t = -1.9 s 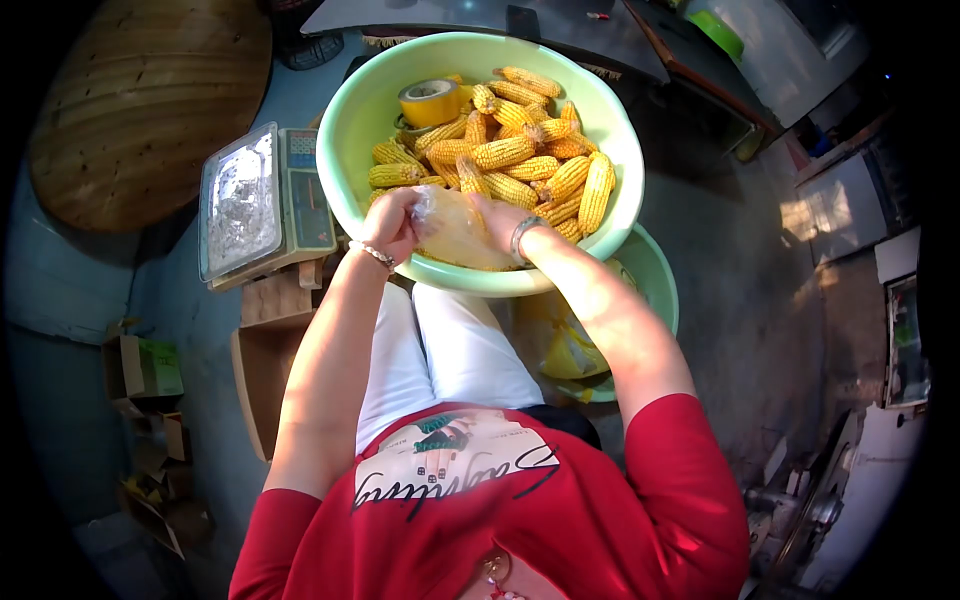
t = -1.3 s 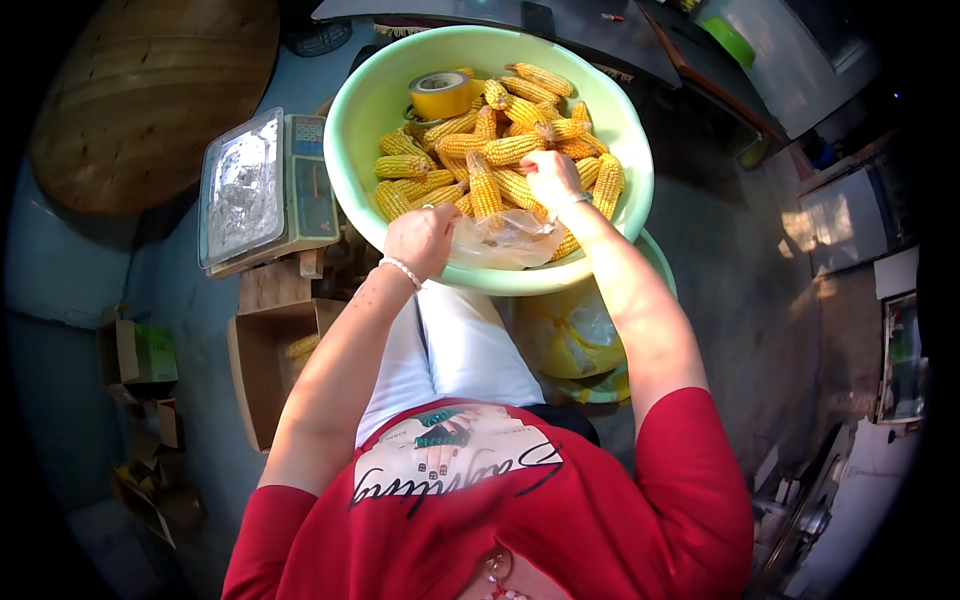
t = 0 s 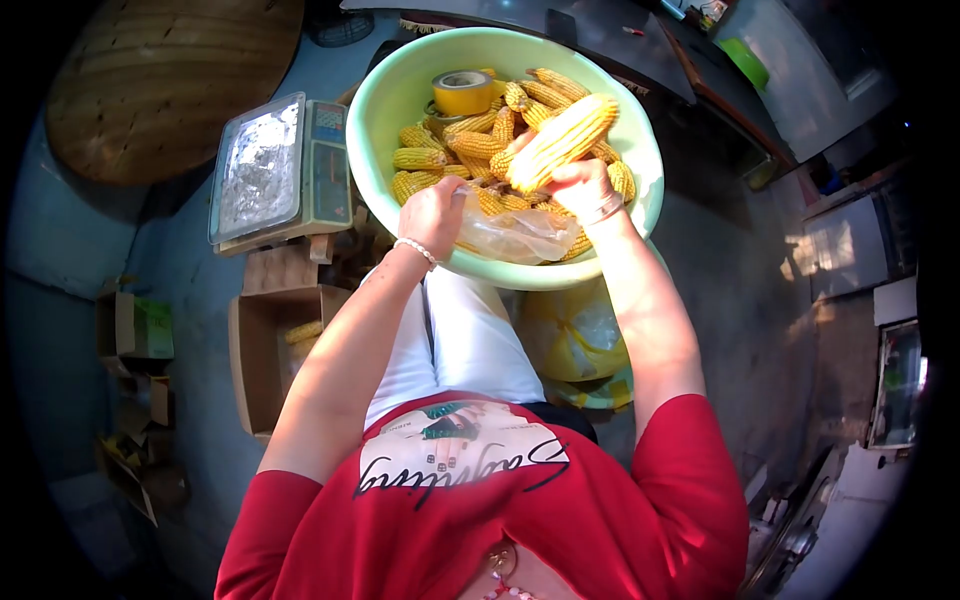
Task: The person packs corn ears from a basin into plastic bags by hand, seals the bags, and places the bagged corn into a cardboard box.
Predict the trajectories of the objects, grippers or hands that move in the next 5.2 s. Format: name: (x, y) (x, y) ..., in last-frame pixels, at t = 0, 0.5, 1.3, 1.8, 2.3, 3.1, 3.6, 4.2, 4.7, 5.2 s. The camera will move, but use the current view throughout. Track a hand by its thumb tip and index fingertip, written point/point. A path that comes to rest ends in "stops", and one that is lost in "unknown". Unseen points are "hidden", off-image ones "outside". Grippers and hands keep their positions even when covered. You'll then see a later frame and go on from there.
clear plastic bag: (514, 232) (490, 218) (492, 218) (521, 218) (498, 210) (525, 236) (537, 257) (540, 249) (548, 253) (539, 242)
yellow corn ear: (562, 141) (508, 222) (505, 208) (534, 217) (508, 234) (518, 243) (524, 249) (538, 253) (546, 257) (531, 256)
left hand: (460, 193)/(460, 187) (445, 184)/(457, 177) (464, 198)/(461, 194) (460, 189)/(466, 184) (443, 163)/(448, 159) (469, 191)/(475, 188) (476, 253)/(484, 217) (522, 248)/(524, 221) (557, 238)/(558, 217) (565, 210)/(561, 189)
right hand: (564, 172)/(536, 127) (532, 244)/(510, 212) (526, 217)/(533, 198) (591, 251)/(602, 240) (571, 183)/(570, 183) (605, 278)/(605, 282) (617, 288)/(617, 292) (589, 251)/(584, 239) (565, 255)/(568, 233) (591, 245)/(583, 228)

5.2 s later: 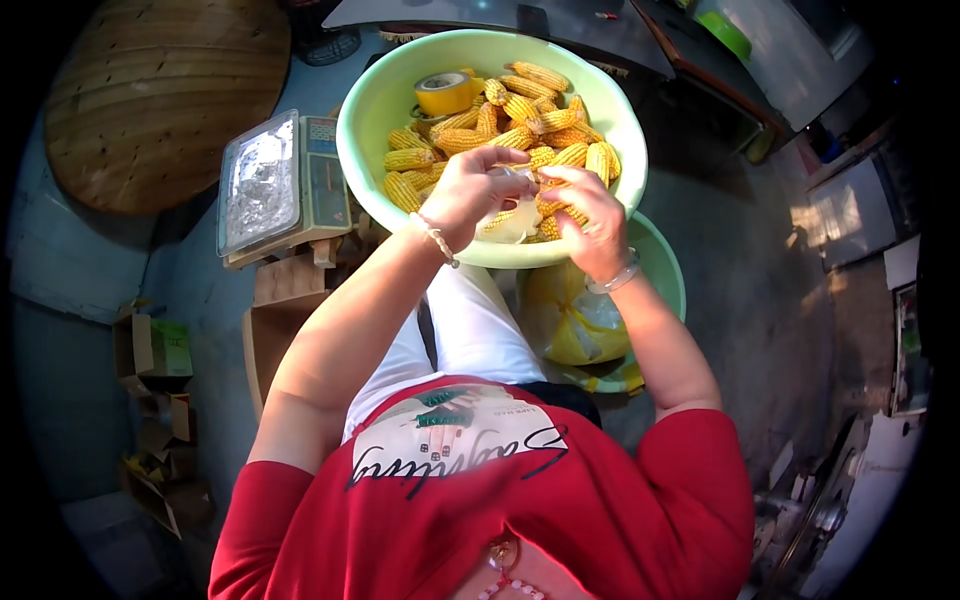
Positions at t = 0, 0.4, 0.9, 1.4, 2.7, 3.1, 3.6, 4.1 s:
clear plastic bag: (510, 213) (486, 189) (324, 122) (253, 159) (268, 168) stops
yellow corn ear: (501, 225) (485, 216) (333, 158) (255, 171) (271, 166) (264, 168) stops
left hand: (529, 179)/(526, 162) (491, 121)/(493, 97) (224, 24)/outside (211, 97)/(210, 92) (283, 187)/(261, 174) (273, 186)/(251, 181) (277, 186)/(265, 193) (277, 186)/(257, 191)

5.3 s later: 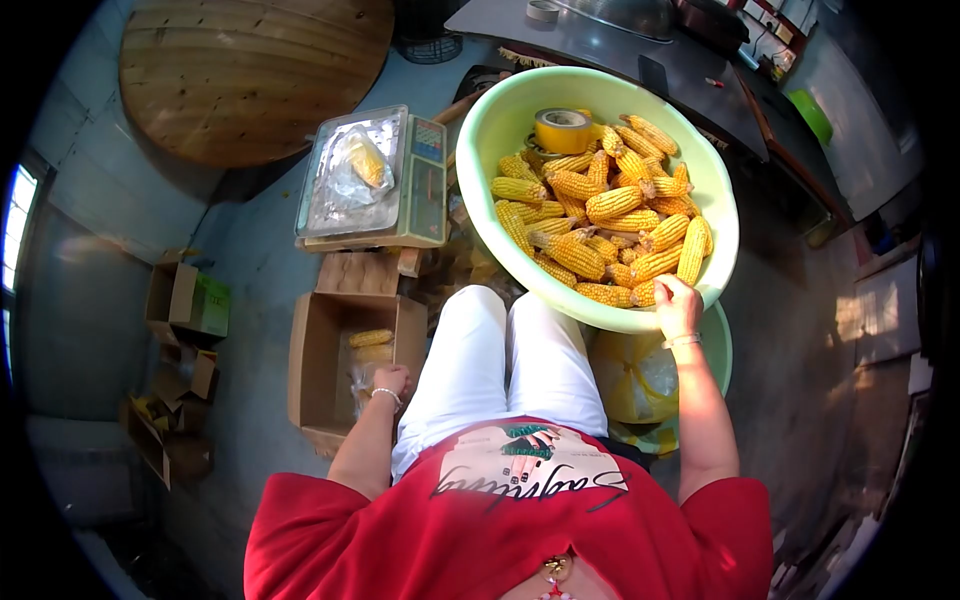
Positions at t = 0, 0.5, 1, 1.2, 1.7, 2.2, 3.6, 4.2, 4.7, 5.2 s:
clear plastic bag: (360, 167) (360, 167) (360, 167) (360, 167) (360, 167) (362, 168) (347, 158) (586, 220) (615, 267) (601, 240)
yellow corn ear: (366, 162) (366, 162) (366, 162) (366, 162) (366, 162) (366, 162) (354, 172) (603, 238) (618, 285) (602, 269)
left hand: (407, 370)/(409, 370) (417, 378)/(415, 379) (412, 372)/(412, 373) (405, 355)/(408, 356) (370, 272)/(370, 266) (356, 206)/(362, 184) (339, 99)/(339, 101) (593, 185)/(607, 173) (640, 257)/(631, 251) (605, 200)/(606, 188)
right hand: (658, 286)/(659, 281) (664, 290)/(658, 284) (665, 293)/(656, 286) (662, 290)/(656, 285) (654, 285)/(656, 281) (654, 285)/(656, 282) (656, 287)/(656, 286) (653, 288)/(654, 286) (655, 256)/(660, 230) (668, 231)/(644, 234)

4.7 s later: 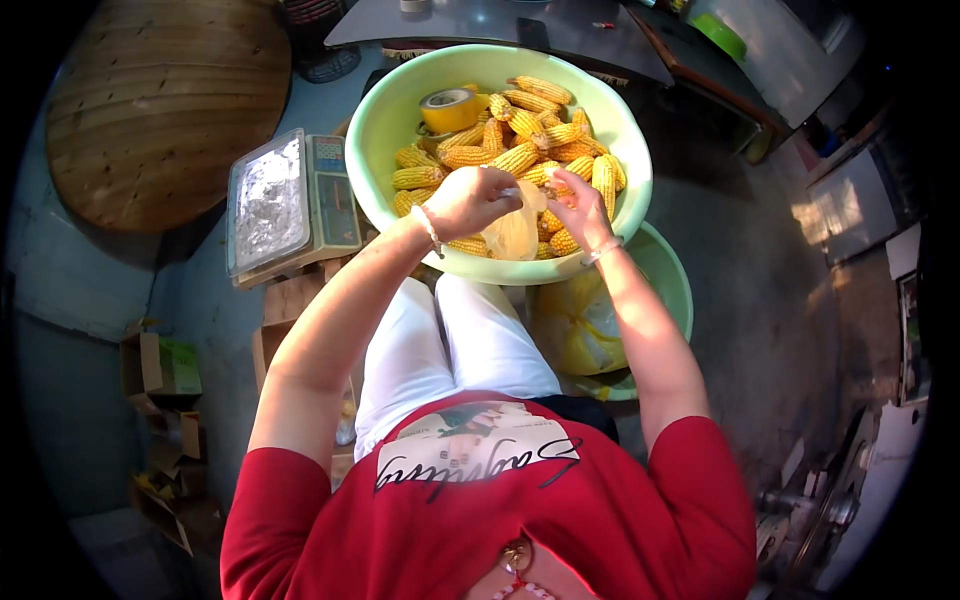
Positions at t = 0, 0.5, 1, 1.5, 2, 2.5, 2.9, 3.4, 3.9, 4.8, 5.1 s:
clear plastic bag: (514, 222) (490, 199) (483, 222) (483, 246) (474, 253) (482, 237) (484, 234) (480, 232) (483, 233) (478, 234) (484, 228)
yellow corn ear: (514, 237) (488, 225) (486, 237) (489, 252) (479, 257) (482, 246) stops
left hand: (517, 202)/(509, 200) (463, 158)/(463, 147) (417, 160)/(420, 162) (451, 231)/(432, 217) (414, 267)/(405, 258) (485, 201)/(476, 182) (485, 211)/(482, 195) (506, 188)/(511, 151) (465, 212)/(478, 201) (450, 213)/(449, 208) (460, 192)/(460, 185)
right hand: (547, 199)/(547, 173) (543, 170)/(521, 180) (554, 185)/(530, 190) (544, 179)/(520, 185) (526, 183)/(499, 198) (471, 206)/(464, 208) (494, 188)/(487, 196) (483, 203)/(484, 219) (493, 211)/(485, 209) (508, 241)/(500, 241) (502, 192)/(496, 190)

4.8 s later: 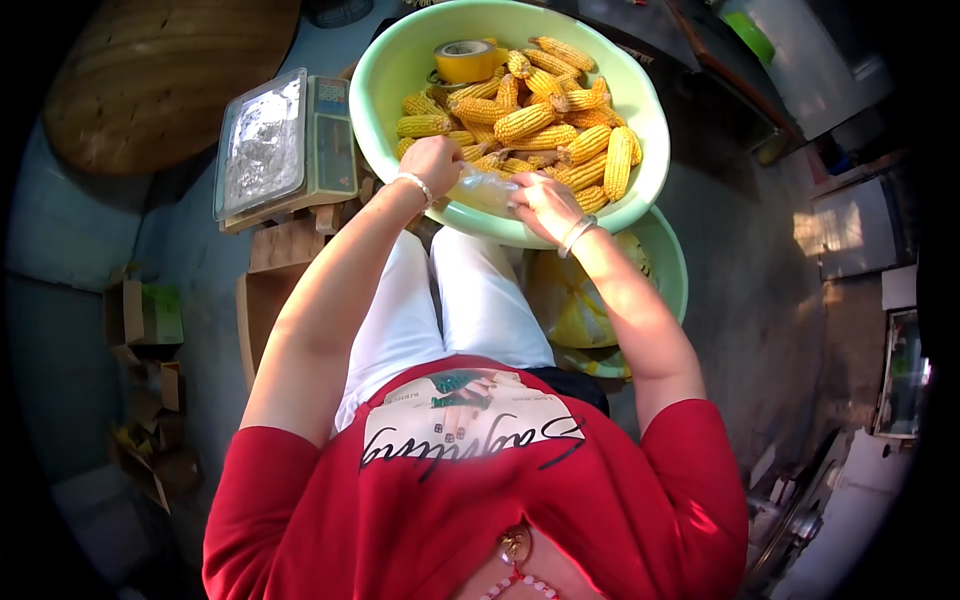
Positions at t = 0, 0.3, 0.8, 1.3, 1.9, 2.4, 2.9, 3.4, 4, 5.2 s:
clear plastic bag: (483, 190) (492, 184) (508, 200) (511, 202) (516, 197) (508, 201) (502, 185) (417, 151) (275, 270) (314, 356)
yellow corn ear: (480, 196) (489, 196) (509, 211) (506, 211) (513, 209) (506, 214) (502, 202) (420, 183) (283, 276) (316, 352)
left hand: (458, 165)/(457, 160) (474, 142)/(474, 135) (511, 195)/(505, 179) (518, 184)/(503, 189) (514, 185)/(495, 186) (514, 197)/(511, 210) (509, 146)/(508, 160) (410, 71)/(431, 94) (242, 240)/(257, 248) (299, 367)/(301, 363)
right hand: (517, 201)/(509, 200) (519, 148)/(512, 145) (504, 157)/(506, 164) (519, 202)/(510, 178) (532, 191)/(527, 168) (527, 199)/(513, 193) (536, 193)/(527, 177) (537, 191)/(528, 176) (530, 194)/(524, 187) (534, 201)/(529, 194)

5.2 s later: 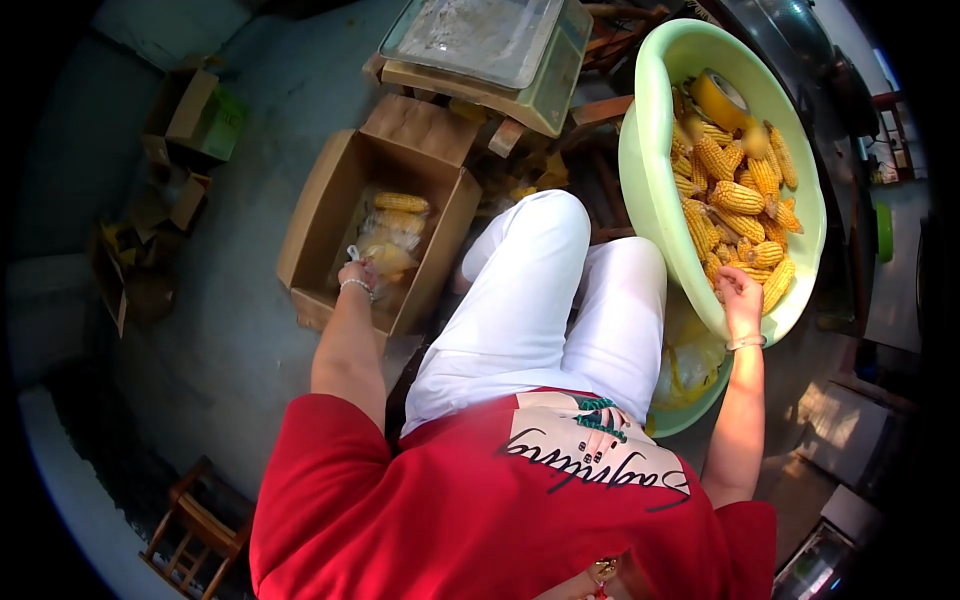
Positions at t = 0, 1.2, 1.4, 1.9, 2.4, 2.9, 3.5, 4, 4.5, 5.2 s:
clear plastic bag: hidden hidden hidden hidden hidden hidden (683, 367) (684, 364) (714, 368) (814, 353)
left hand: (357, 261)/(362, 258) (377, 295)/(375, 289) (381, 308)/(378, 304) (388, 299)/(383, 298) (601, 199)/(603, 186) (733, 254)/(730, 247) (734, 256)/(731, 247) (733, 258)/(730, 250) (736, 261)/(732, 254) (768, 274)/(743, 267)
right hand: (720, 278)/(718, 269) (718, 281)/(717, 273) (717, 282)/(716, 274) (718, 280)/(715, 272) (726, 278)/(723, 270) (750, 296)/(748, 288) (691, 367)/(691, 363) (656, 376)/(658, 371) (734, 370)/(729, 369) (836, 341)/(829, 336)

